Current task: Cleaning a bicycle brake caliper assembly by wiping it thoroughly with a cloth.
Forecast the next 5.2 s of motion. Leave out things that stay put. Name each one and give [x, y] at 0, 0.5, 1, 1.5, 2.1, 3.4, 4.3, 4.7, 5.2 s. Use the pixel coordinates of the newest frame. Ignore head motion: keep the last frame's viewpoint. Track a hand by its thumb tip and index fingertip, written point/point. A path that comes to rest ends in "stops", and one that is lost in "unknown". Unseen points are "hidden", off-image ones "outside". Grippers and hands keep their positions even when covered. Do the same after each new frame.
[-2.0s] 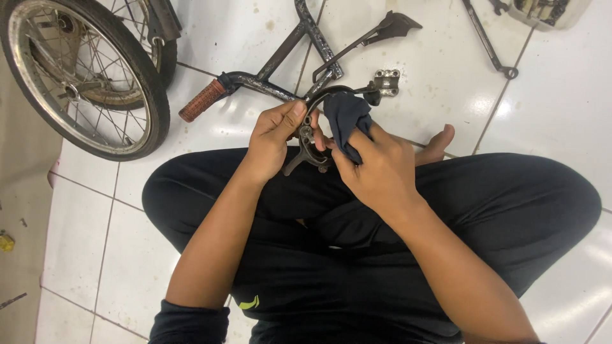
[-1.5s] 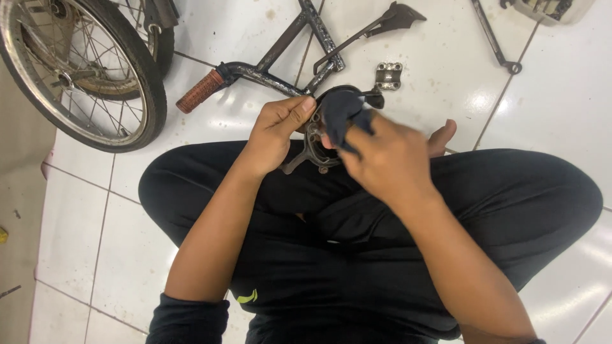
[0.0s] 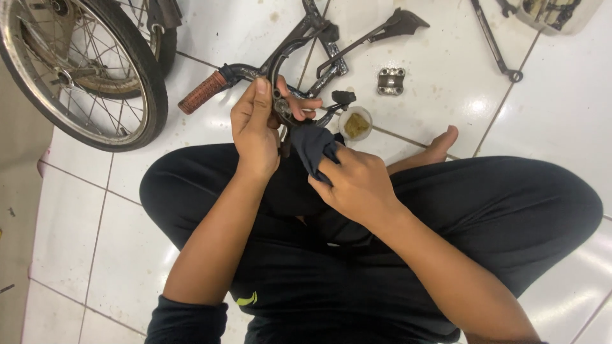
dark metal brake caliper: [292, 94] [300, 97] [276, 90] [281, 94] [282, 98] [316, 88] [290, 91] [294, 91] [298, 99]
dark navy cloth: [314, 146] [322, 140] [362, 120] [338, 134] [357, 121] [356, 185] [354, 130] [353, 131] [364, 105]
left hand: [254, 84]/[286, 94] [266, 86]/[292, 109] [226, 76]/[260, 97] [235, 78]/[266, 102] [238, 78]/[265, 106] [276, 122]/[291, 64] [253, 70]/[276, 58] [267, 73]/[286, 59] [256, 70]/[293, 65]
right hand: [308, 168]/[319, 165] [308, 165]/[328, 165] [334, 138]/[357, 153] [313, 160]/[334, 163] [330, 138]/[354, 152] [355, 139]/[327, 131] [351, 111]/[335, 132] [358, 113]/[335, 130] [361, 111]/[352, 138]

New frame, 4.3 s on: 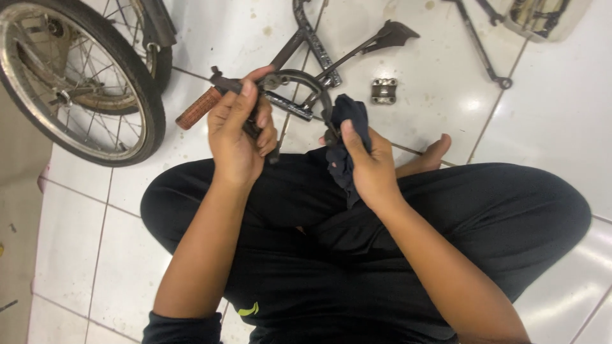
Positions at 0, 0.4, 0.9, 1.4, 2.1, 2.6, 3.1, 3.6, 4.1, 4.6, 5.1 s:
dark metal brake caliper: [282, 100] [286, 101] [290, 108] [289, 108] [290, 110] [285, 108] [280, 102] [279, 95] [285, 92] stops
dark navy cloth: [346, 141] [340, 141] [351, 116] [328, 122] [338, 117] [339, 124] [340, 119] [392, 112] [372, 103] stops
left hand: [244, 81]/[267, 67] [258, 83]/[277, 68] [247, 81]/[284, 74] [253, 89]/[286, 76] [258, 92]/[288, 80] [253, 91]/[281, 78] [246, 86]/[277, 73] [245, 80]/[269, 66] [250, 77]/[274, 67] [255, 77]/[280, 69] [254, 77]/[279, 69]
right hand: [344, 119]/[329, 139] [351, 121]/[329, 136] [354, 118]/[346, 145] [317, 131]/[346, 160] [321, 127]/[346, 144] [326, 132]/[346, 141] [327, 135]/[349, 137] [380, 135]/[393, 134] [367, 135]/[377, 138] [350, 134]/[347, 122] [354, 138]/[354, 139]

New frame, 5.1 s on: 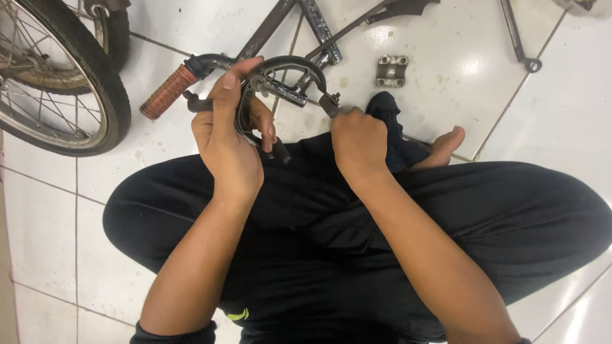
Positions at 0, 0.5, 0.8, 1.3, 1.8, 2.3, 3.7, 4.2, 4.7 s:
dark metal brake caliper: [273, 97] [264, 92] [264, 94] [263, 95] [261, 96] [260, 96] [262, 89] [261, 85] [259, 85]
left hand: [227, 81]/[260, 61] [213, 76]/[248, 52] [215, 78]/[249, 53] [215, 80]/[250, 52] [217, 79]/[251, 52] [216, 78]/[249, 53] [213, 73]/[249, 49] [213, 70]/[245, 46] [210, 69]/[242, 44]
right hand: [347, 125]/[348, 125] [353, 125]/[352, 112] [357, 123]/[346, 107] [358, 134]/[351, 118] [366, 134]/[355, 113] [363, 127]/[354, 118] [360, 124]/[354, 114] [355, 125]/[353, 110] [344, 127]/[356, 106]

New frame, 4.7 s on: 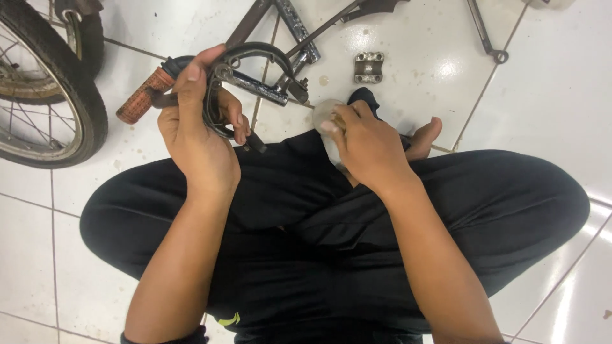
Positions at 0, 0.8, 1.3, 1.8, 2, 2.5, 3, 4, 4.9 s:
left hand: [190, 71]/[222, 47] [188, 72]/[223, 48] [185, 75]/[219, 47] [185, 73]/[220, 46] [183, 72]/[217, 45] [177, 71]/[216, 44] [182, 74]/[217, 46] [183, 74]/[217, 46] [191, 71]/[223, 49]
right hand: [328, 128]/[339, 106] [331, 120]/[331, 122] [325, 138]/[325, 122] [339, 123]/[329, 118] [339, 122]/[331, 115] [333, 132]/[331, 118] [345, 122]/[332, 113] [336, 121]/[334, 108] [338, 134]/[341, 105]

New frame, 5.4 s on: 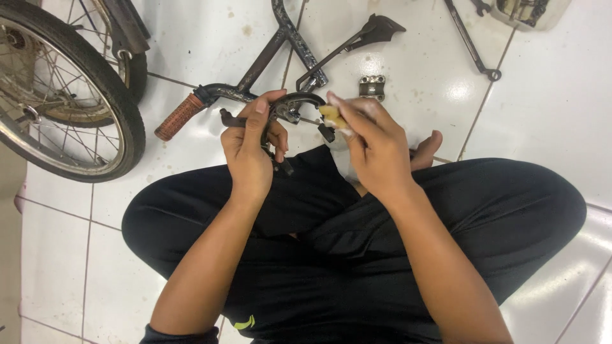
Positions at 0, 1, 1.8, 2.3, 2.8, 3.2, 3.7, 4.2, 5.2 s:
dark metal brake caliper: [284, 121] [285, 126] [284, 128] [285, 129] [293, 130] [290, 126] [271, 118] [279, 108] [290, 106]
small yellow sponge: [331, 116] [336, 118] [317, 113] [311, 110] [335, 100] [347, 94] [338, 108] [315, 128] [285, 141]
left hand: [258, 103]/[282, 93] [262, 110]/[287, 98] [260, 112]/[283, 99] [260, 112]/[288, 100] [272, 116]/[308, 102] [248, 111]/[286, 91] [224, 110]/[258, 81] [234, 111]/[265, 74] [242, 117]/[279, 77]
right hand: [340, 122]/[330, 97] [342, 121]/[344, 113] [332, 115]/[322, 109] [332, 115]/[320, 111] [342, 111]/[340, 100] [348, 106]/[346, 91] [339, 116]/[342, 103] [322, 134]/[324, 123] [293, 157]/[295, 146]

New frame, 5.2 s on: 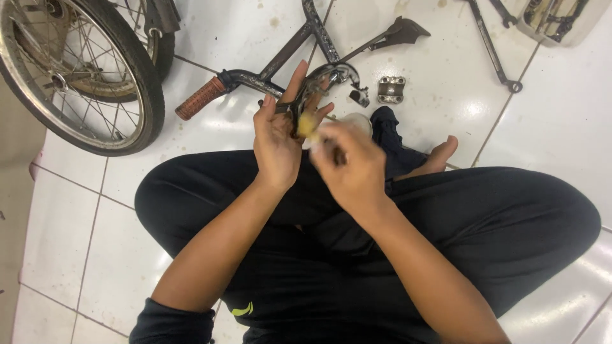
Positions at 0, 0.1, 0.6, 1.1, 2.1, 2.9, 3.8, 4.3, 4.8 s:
dark metal brake caliper: [316, 93] [326, 89] [301, 80] [305, 88] [346, 115] [332, 118] [323, 130] [325, 139] [318, 138]
small yellow sponge: [307, 125] [313, 103] [300, 126] [313, 135] [309, 129] [363, 106] [343, 116] [341, 126] [336, 132]
left hand: [269, 98]/[308, 65] [272, 96]/[314, 66] [241, 90]/[280, 49] [251, 93]/[295, 58] [291, 104]/[339, 85] [271, 97]/[336, 84] [279, 99]/[339, 94] [298, 105]/[342, 108] [287, 104]/[336, 103]
right hand: [313, 143]/[316, 131] [317, 125]/[325, 113] [313, 138]/[314, 124] [321, 145]/[325, 130] [319, 140]/[314, 127] [361, 120]/[370, 109] [360, 115]/[356, 102] [367, 121]/[352, 122] [358, 129]/[342, 129]

